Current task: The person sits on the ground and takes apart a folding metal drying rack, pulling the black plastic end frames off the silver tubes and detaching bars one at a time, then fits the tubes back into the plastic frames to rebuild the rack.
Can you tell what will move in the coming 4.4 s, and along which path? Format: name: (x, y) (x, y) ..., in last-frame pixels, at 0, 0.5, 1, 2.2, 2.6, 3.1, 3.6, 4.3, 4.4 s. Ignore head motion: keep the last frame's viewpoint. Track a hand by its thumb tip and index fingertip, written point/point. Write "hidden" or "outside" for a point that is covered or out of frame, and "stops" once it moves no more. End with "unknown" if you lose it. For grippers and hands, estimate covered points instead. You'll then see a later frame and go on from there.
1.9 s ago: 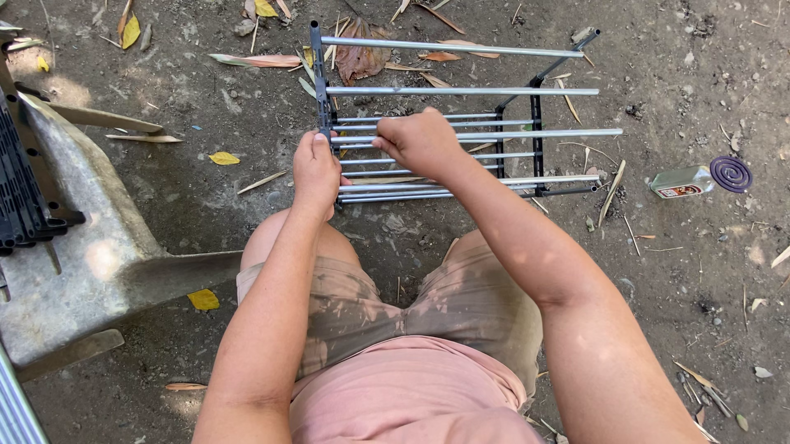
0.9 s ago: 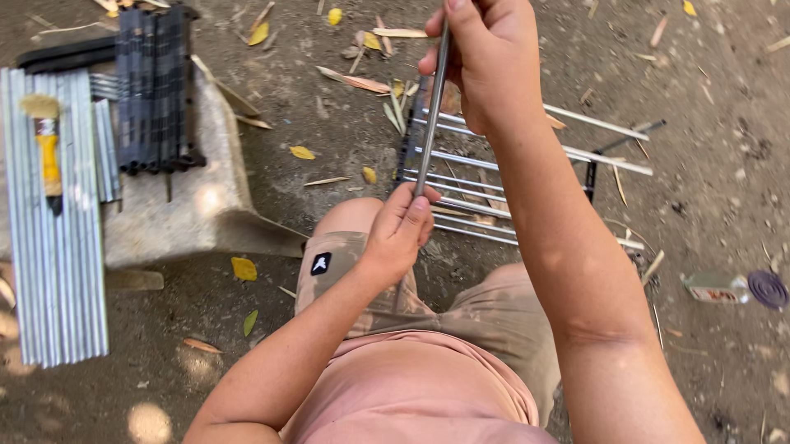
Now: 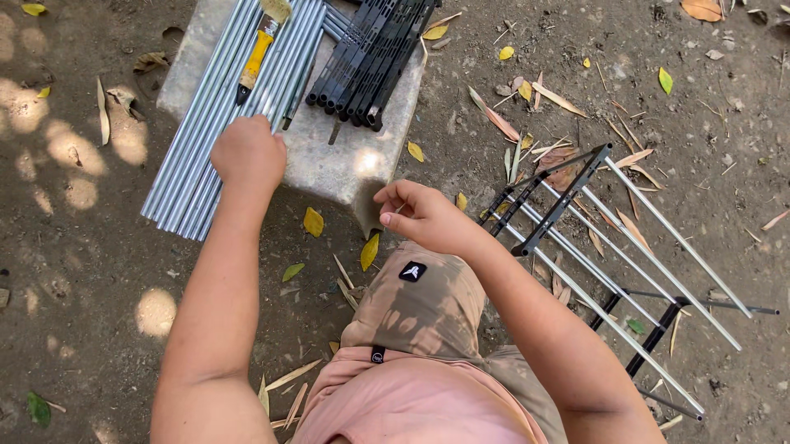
metal rack with black plastic frames: (586, 271) (586, 271) (586, 271) (596, 286) (594, 275) stops
silver metal tube: (618, 331) (618, 331) (618, 331) (608, 332) (657, 328) (685, 243) (477, 128) (269, 124) (267, 124)
black plastic end frame bar: (564, 200) (564, 200) (564, 200) (542, 186) (570, 202) stops
left hand: (278, 136)/(261, 134) (280, 129)/(262, 116) (511, 204)/(505, 196) (505, 198)/(516, 218) (535, 224)/(536, 199) (567, 275)/(567, 263) (421, 175)/(415, 170) (266, 159)/(253, 156) (266, 161)/(251, 157)
right hand: (382, 219)/(378, 202) (395, 219)/(389, 202) (540, 252)/(546, 242) (544, 282)/(540, 289) (587, 268)/(581, 260) outside/(780, 176) (536, 297)/(526, 280) (478, 272)/(473, 269) (479, 272)/(475, 268)

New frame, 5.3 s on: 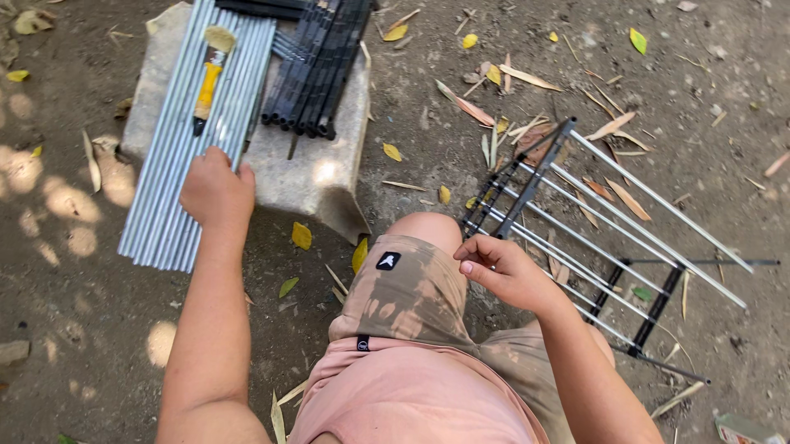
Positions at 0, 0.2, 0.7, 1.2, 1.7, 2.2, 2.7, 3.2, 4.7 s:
metal rack with black plastic frames: (575, 244) (575, 244) (580, 259) (570, 258) (568, 280) (570, 281) (568, 280) (564, 281) (577, 282)
silver metal tube: (648, 234) (648, 234) (648, 234) (648, 234) (648, 234) (622, 274) (617, 281) (593, 294) (311, 110)
black plastic end frame bar: (535, 180) (535, 180) (523, 173) (525, 185) (499, 205) (504, 209) (503, 210) (501, 208) (527, 207)
left hand: (244, 165)/(225, 166) (307, 139)/(304, 141) (519, 188)/(507, 179) (510, 190)/(510, 196) (492, 214)/(492, 215) (513, 182)/(518, 198) (513, 184)/(517, 200) (512, 180)/(516, 197) (295, 143)/(285, 145)
right hand: (463, 268)/(459, 262) (485, 264)/(483, 258) (662, 334)/(674, 334) (582, 325)/(593, 314) (558, 290)/(572, 278) (537, 220)/(545, 215) (538, 216)/(542, 228) (544, 241)/(543, 238) (408, 197)/(404, 183)

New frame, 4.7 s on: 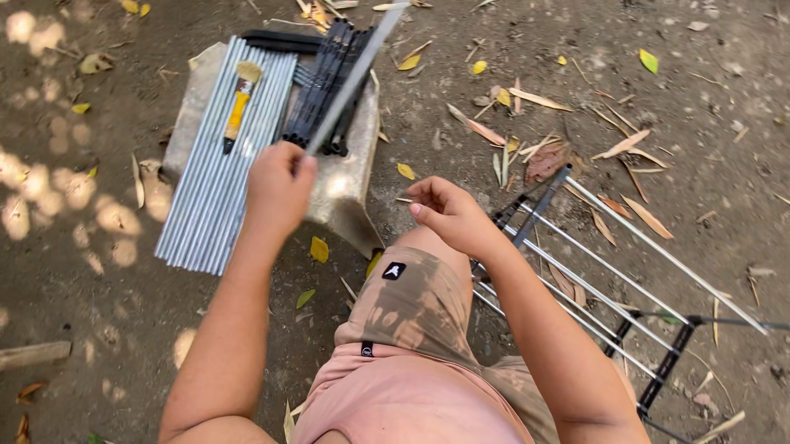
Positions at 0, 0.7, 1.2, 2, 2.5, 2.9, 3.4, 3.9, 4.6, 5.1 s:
metal rack with black plastic frames: (590, 302) (590, 302) (590, 302) (590, 302) (580, 292) (582, 295) (580, 294) (577, 293) (582, 289) (582, 289)
silver metal tube: (323, 130) (249, 155) (273, 158) hidden hidden hidden hidden hidden hidden hidden
silver metal tube: (665, 255) (665, 255) (665, 255) (665, 255) (659, 243) (662, 250) (675, 255) (686, 263) (603, 203) (490, 170)
black plastic end frame bar: (531, 222) (531, 222) (531, 222) (531, 222) (512, 221) (510, 223) (505, 222) (510, 219) (529, 215) (529, 215)
left hand: (310, 160)/(301, 161) (250, 174)/(239, 171) (269, 173)/(238, 160) (360, 147)/(351, 136) (552, 185)/(536, 151) (537, 192)/(539, 164) (532, 192)/(535, 164) (543, 196)/(531, 154) (522, 256)/(524, 265) (448, 211)/(447, 205)
right hand: (413, 209)/(410, 196) (417, 220)/(412, 209) (427, 224)/(422, 212) (490, 256)/(489, 241) (619, 245)/(640, 230) (589, 212)/(601, 211) (593, 213)/(605, 217) (660, 226)/(649, 233) (616, 250)/(649, 211) (608, 365)/(600, 294)

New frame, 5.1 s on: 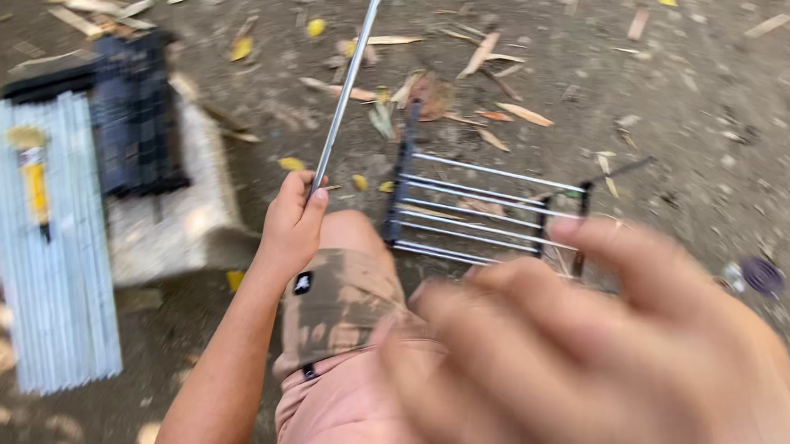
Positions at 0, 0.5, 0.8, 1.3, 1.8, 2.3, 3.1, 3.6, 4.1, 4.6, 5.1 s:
metal rack with black plastic frames: (488, 216) (488, 216) (488, 216) (488, 216) (488, 216) (482, 209) (516, 213) (514, 214) (517, 212) (509, 209) (516, 188)
silver metal tube: (331, 142) (77, 213) (89, 226) (100, 238) hidden hidden hidden hidden hidden hidden hidden
black plastic end frame bar: (402, 170) (402, 170) (402, 170) (402, 170) (402, 170) (402, 164) (409, 152) (411, 150) (414, 147) (416, 140) (431, 112)
left hand: (324, 195)/(323, 189) (102, 239)/(84, 236) (93, 260)/(78, 256) (97, 277)/(85, 265) (155, 213)/(145, 208) (402, 245)/(405, 217) (433, 177)/(430, 170) (436, 168)/(427, 170) (447, 180)/(440, 175) (451, 169)/(447, 166) (454, 118)/(458, 116)
right hand: (458, 301)/(421, 242) (381, 241)/(370, 220) (356, 248)/(346, 230) (341, 249)/(331, 232) (367, 256)/(359, 241) (448, 251)/(448, 239) (421, 200)/(408, 207) (414, 195)/(407, 213) (409, 219)/(405, 213) (426, 257)/(443, 242) (424, 235)/(444, 224)

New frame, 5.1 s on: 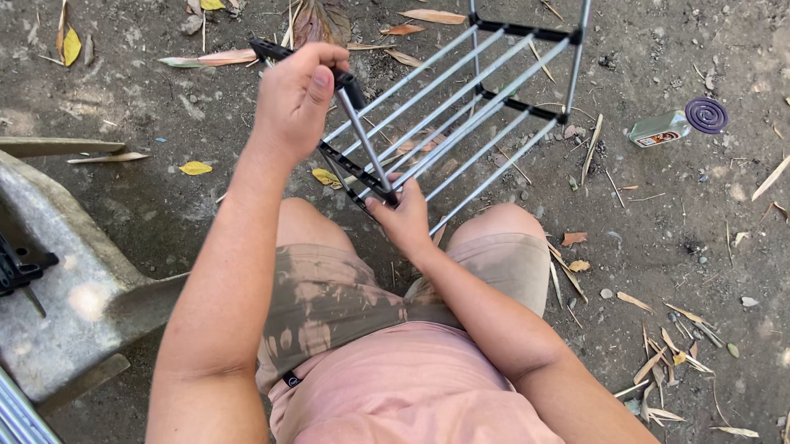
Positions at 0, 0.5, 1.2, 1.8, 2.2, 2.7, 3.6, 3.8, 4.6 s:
metal rack with black plastic frames: (444, 117) (384, 82) (380, 101) (386, 96) (382, 95) (392, 92) (389, 126) (387, 125) (399, 130)
black plastic end frame bar: (309, 68) outside (286, 9) outside outside outside (345, 10) (331, 26) (317, 46)
left hand: (332, 71)/(342, 61) (288, 39)/outside (227, 92)/(180, 71) (459, 138)/(458, 125) (455, 143)/(459, 129) (473, 142)/(483, 121) (385, 189)/(358, 152) (370, 193)/(343, 168) (294, 104)/(287, 68)
right hand: (367, 200)/(385, 180) (426, 161)/(428, 138) (451, 143)/(450, 129) (469, 144)/(472, 142) (465, 146)/(464, 145) (485, 131)/(484, 120) (516, 82)/(498, 94) (511, 85)/(501, 88) (318, 144)/(307, 151)

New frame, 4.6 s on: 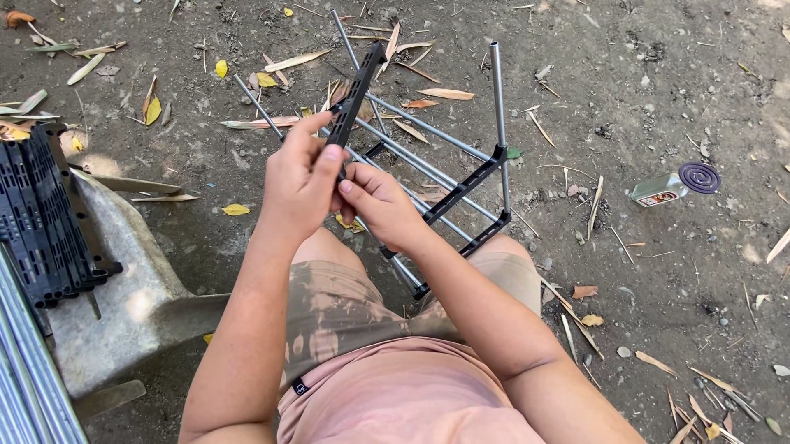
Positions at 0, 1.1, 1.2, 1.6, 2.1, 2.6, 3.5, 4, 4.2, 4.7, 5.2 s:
metal rack with black plastic frames: (413, 179) (401, 185) (399, 184) (394, 177) stops
black plastic end frame bar: (351, 109) (356, 121) (353, 136) (265, 149) outside (3, 225) (20, 213) (36, 225) (38, 225) (38, 225) hidden
left hand: (330, 148)/(326, 123) (326, 201)/(326, 175) (325, 205)/(325, 179) (251, 216)/(242, 186) (16, 275)/outside (7, 264)/outside (43, 254)/(20, 251) (65, 282)/(41, 271) (55, 283)/(35, 275) (300, 236)/(294, 217) (385, 237)/(386, 228)
right hand: (344, 184)/(335, 189) (362, 227)/(352, 216) (369, 227)/(360, 210) (378, 218)/(383, 192) (298, 307)/(284, 298) (253, 324)/(239, 317) (266, 315)/(250, 308) (271, 310)/(256, 302) (270, 311)/(256, 301) (408, 250)/(410, 241) (392, 257)/(391, 232)

